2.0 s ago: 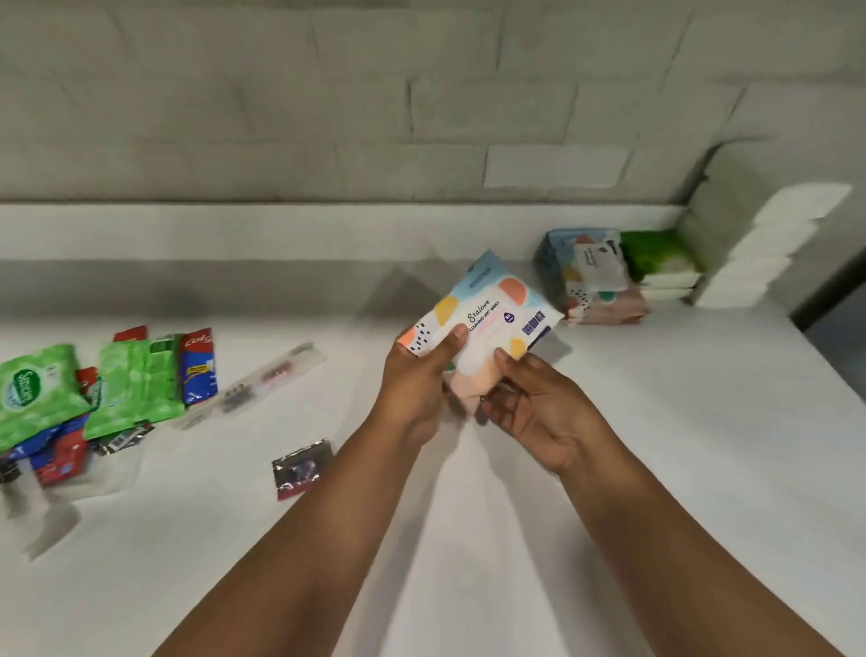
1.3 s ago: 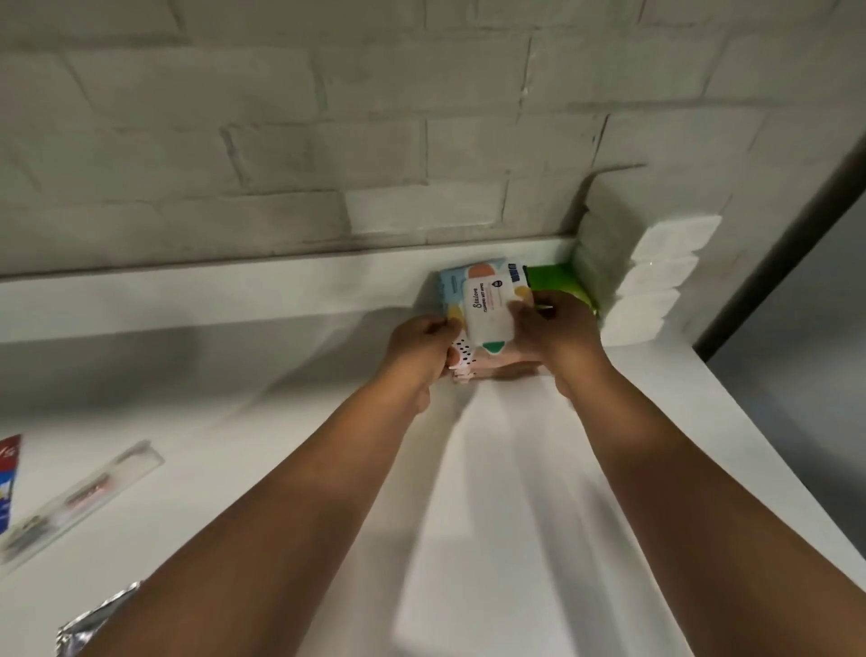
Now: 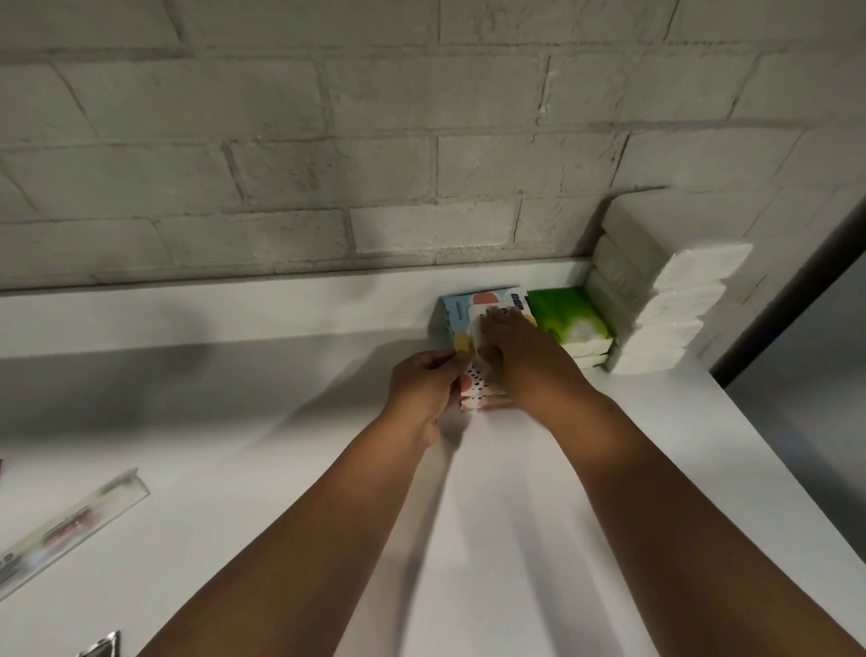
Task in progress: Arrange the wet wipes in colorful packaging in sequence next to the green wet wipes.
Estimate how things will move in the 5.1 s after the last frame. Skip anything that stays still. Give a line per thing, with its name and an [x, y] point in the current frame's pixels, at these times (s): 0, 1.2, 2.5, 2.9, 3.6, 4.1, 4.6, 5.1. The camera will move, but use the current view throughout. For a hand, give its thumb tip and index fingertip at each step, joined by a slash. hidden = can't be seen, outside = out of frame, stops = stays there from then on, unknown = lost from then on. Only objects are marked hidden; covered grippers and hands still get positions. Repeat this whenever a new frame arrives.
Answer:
colorful wet wipes pack: hidden hidden outside outside hidden outside [103, 524] [449, 427]
left hand: [466, 357]/[464, 355] [52, 447]/[71, 444] outside outside unknown
right hand: [486, 345]/[480, 318] [105, 497]/[135, 425] outside outside outside outside [113, 539]/[132, 508] [473, 430]/[470, 414]

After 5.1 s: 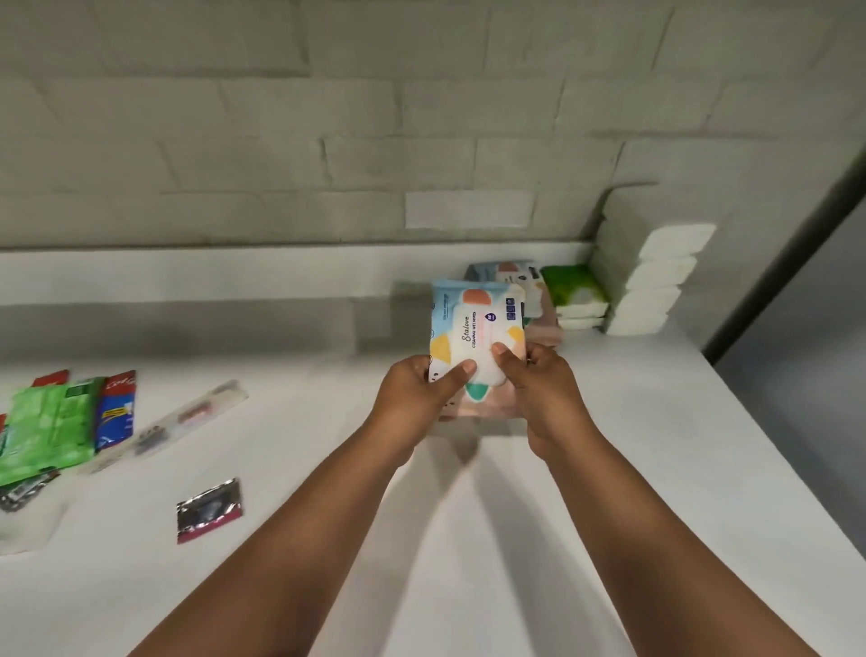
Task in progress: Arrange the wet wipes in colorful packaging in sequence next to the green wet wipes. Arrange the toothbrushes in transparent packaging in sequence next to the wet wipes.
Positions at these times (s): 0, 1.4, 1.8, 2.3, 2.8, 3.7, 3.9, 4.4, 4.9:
colorful wet wipes pack: [478, 348] [507, 298] [509, 296] [521, 292] stops
green Sanicare wipes pack: [51, 427] [51, 427] [51, 427] [51, 427] [51, 427] [42, 426] [52, 415] [189, 394] [319, 395]
left hand: [470, 362]/[468, 367] [490, 318]/[487, 319] [490, 314]/[489, 317] [399, 294]/[395, 310] [126, 374]/[127, 394] [1, 438]/[2, 436] [13, 430]/[12, 424] [150, 407]/[148, 399] [287, 400]/[288, 393]
right hand: [497, 345]/[493, 338] [494, 274]/[491, 257] [494, 273]/[491, 255] [406, 289]/[412, 260] [198, 398]/[220, 362] [44, 417]/[66, 433] [56, 406]/[74, 418] [198, 388]/[216, 387] [326, 407]/[332, 400]

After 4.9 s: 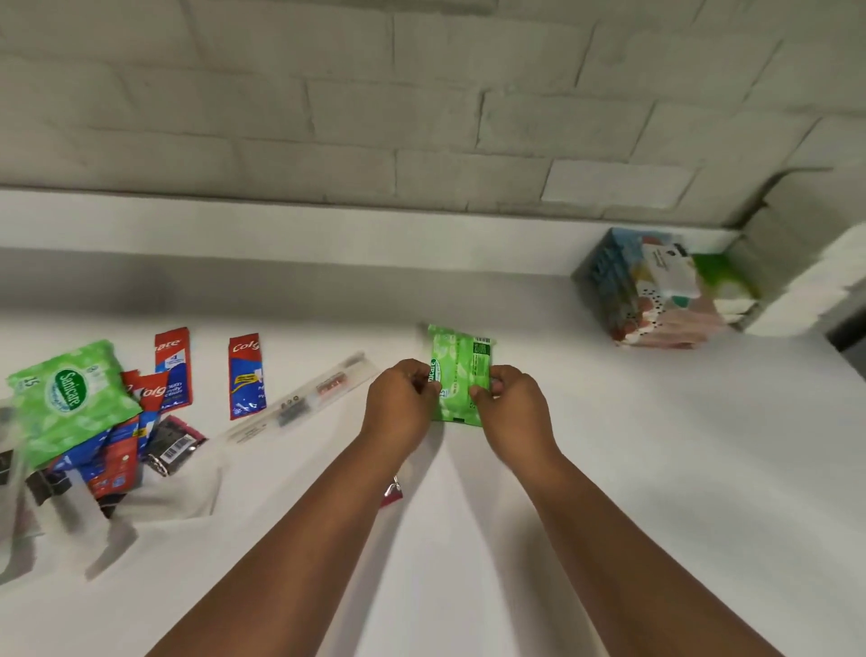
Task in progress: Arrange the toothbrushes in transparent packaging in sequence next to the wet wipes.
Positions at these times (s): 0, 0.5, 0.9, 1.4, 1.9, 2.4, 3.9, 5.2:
green Sanicare wipes pack: [460, 375] [499, 344] [520, 317] [545, 343] [539, 348] [551, 324] [569, 301] [563, 294]
green Sanicare wipes pack: [72, 398] [72, 398] hidden hidden hidden hidden hidden [101, 386]
left hand: [435, 379]/[430, 371] [486, 347]/[476, 344] [530, 317]/[534, 298] [556, 372]/[536, 342] [523, 355]/[529, 331] [528, 330]/[527, 311] [559, 300]/[546, 291] [53, 396]/[42, 385]
right hand: [473, 389]/[475, 381] [522, 355]/[523, 335] [552, 312]/[529, 330] [569, 340]/[567, 339] [563, 339]/[565, 329] [561, 362]/[560, 335] [582, 340]/[580, 319] [131, 405]/[145, 378]

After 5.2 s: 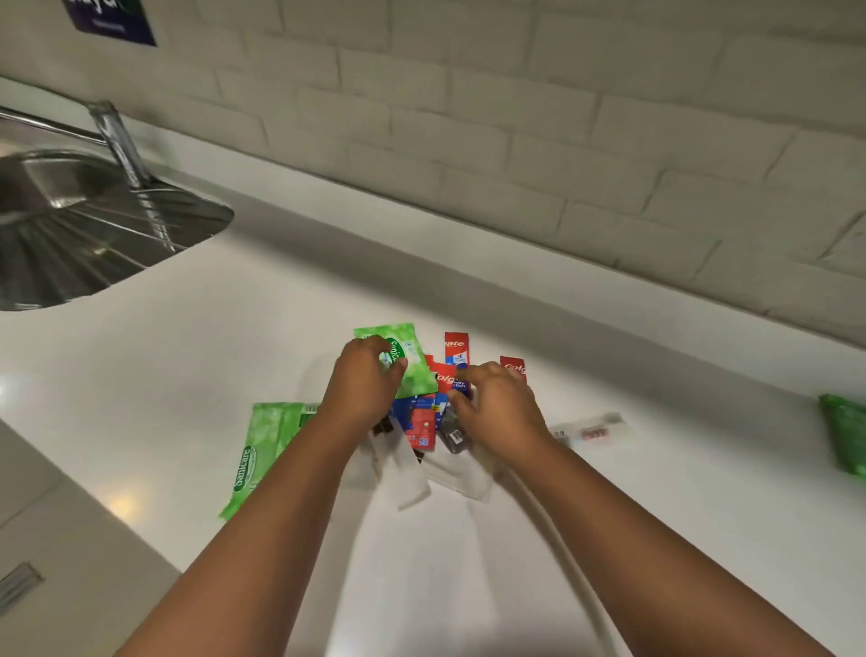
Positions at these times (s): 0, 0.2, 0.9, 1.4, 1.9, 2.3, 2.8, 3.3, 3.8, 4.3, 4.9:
green Sanicare wipes pack: [398, 358] [390, 359] [392, 355] [450, 350] [684, 417] outside outside outside outside outside outside
green Sanicare wipes pack: [269, 451] [269, 451] [269, 451] [269, 451] [269, 451] [269, 451] [269, 451] [269, 451] [269, 451] [269, 451] [293, 455]
left hand: [404, 359]/[390, 347] [384, 357]/[364, 349] [392, 361]/[367, 352] [434, 346]/[422, 343] [656, 416]/[648, 417] [848, 497]/[830, 493] outside outside/[858, 441] [865, 430]/[850, 449] [635, 385]/[627, 389] [278, 418]/[273, 411]
right hand: [452, 388]/[456, 368] [422, 372]/[436, 363] [405, 344]/[424, 348] [460, 348]/[457, 344] [699, 421]/[696, 411] outside outside outside outside [673, 437]/[676, 410] [331, 442]/[338, 430]

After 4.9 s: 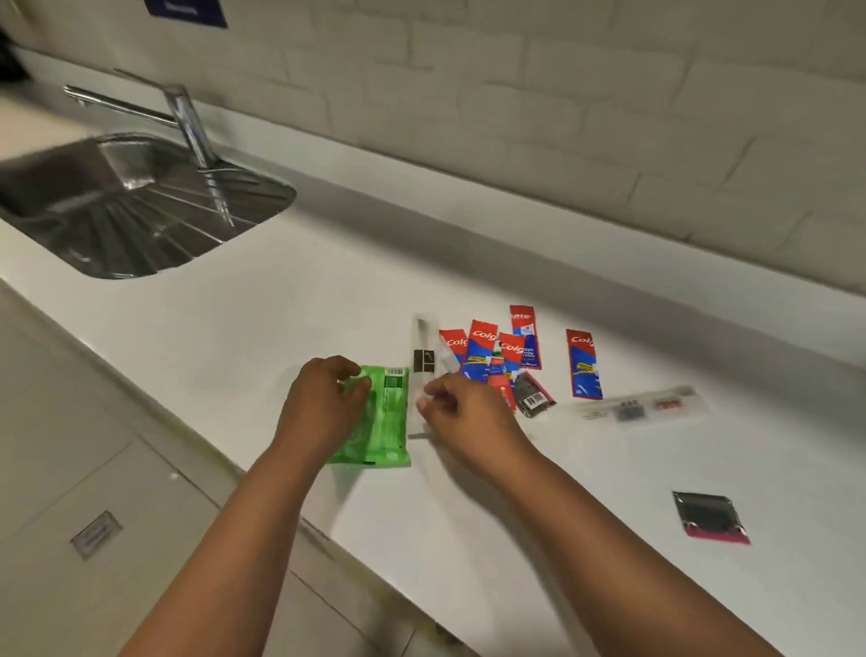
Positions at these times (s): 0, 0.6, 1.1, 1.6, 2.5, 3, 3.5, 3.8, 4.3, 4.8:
green Sanicare wipes pack: [371, 416] [377, 415] [391, 391] [470, 411] outside outside outside stops
left hand: [367, 378]/[360, 372] [364, 394]/[340, 410] [367, 382]/[378, 382] [466, 402]/[467, 385] outside outside outside outside outside [717, 428]/[704, 412]
right hand: [422, 399]/[424, 390] [384, 418]/[395, 396] [365, 409]/[380, 417] [473, 405]/[459, 398] outside outside outside outside outside [837, 502]/[830, 455]

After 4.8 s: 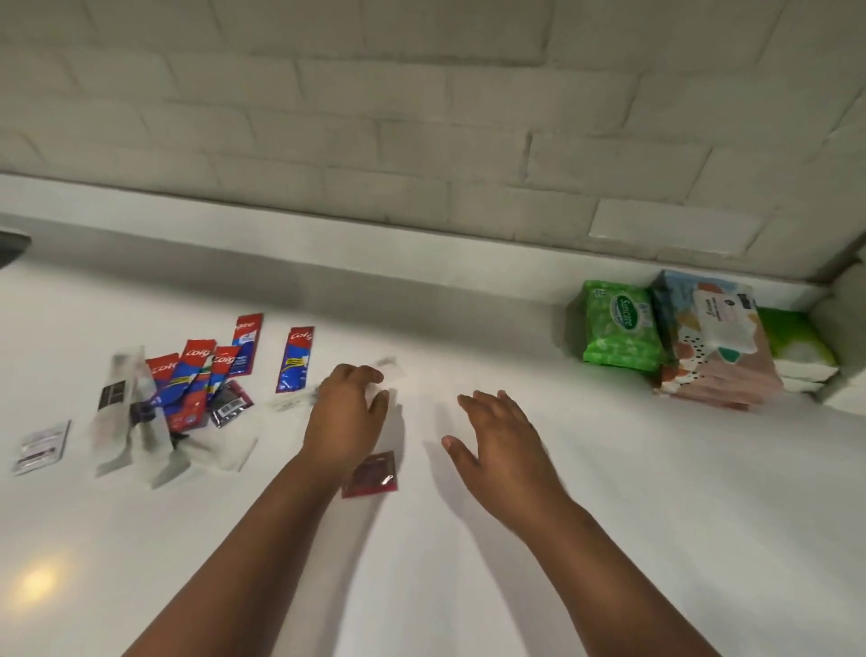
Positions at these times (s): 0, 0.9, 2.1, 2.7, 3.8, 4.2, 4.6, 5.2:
toothbrush in transparent packaging: [329, 387] [387, 392] [443, 376] [526, 365] [556, 349] stops
left hand: [381, 390]/[379, 377] [374, 375]/[375, 383] [428, 378]/[435, 362] [520, 389]/[531, 361] [557, 372]/[558, 342] [489, 373]/[480, 354] [324, 357]/[323, 335] [112, 419]/[115, 407]
right hand: [447, 431]/[462, 389] [405, 399]/[412, 382] [444, 384]/[454, 365] [530, 410]/[529, 396] [566, 401]/[564, 381] [511, 383]/[515, 367] [366, 374]/[370, 356] [130, 439]/[160, 419]

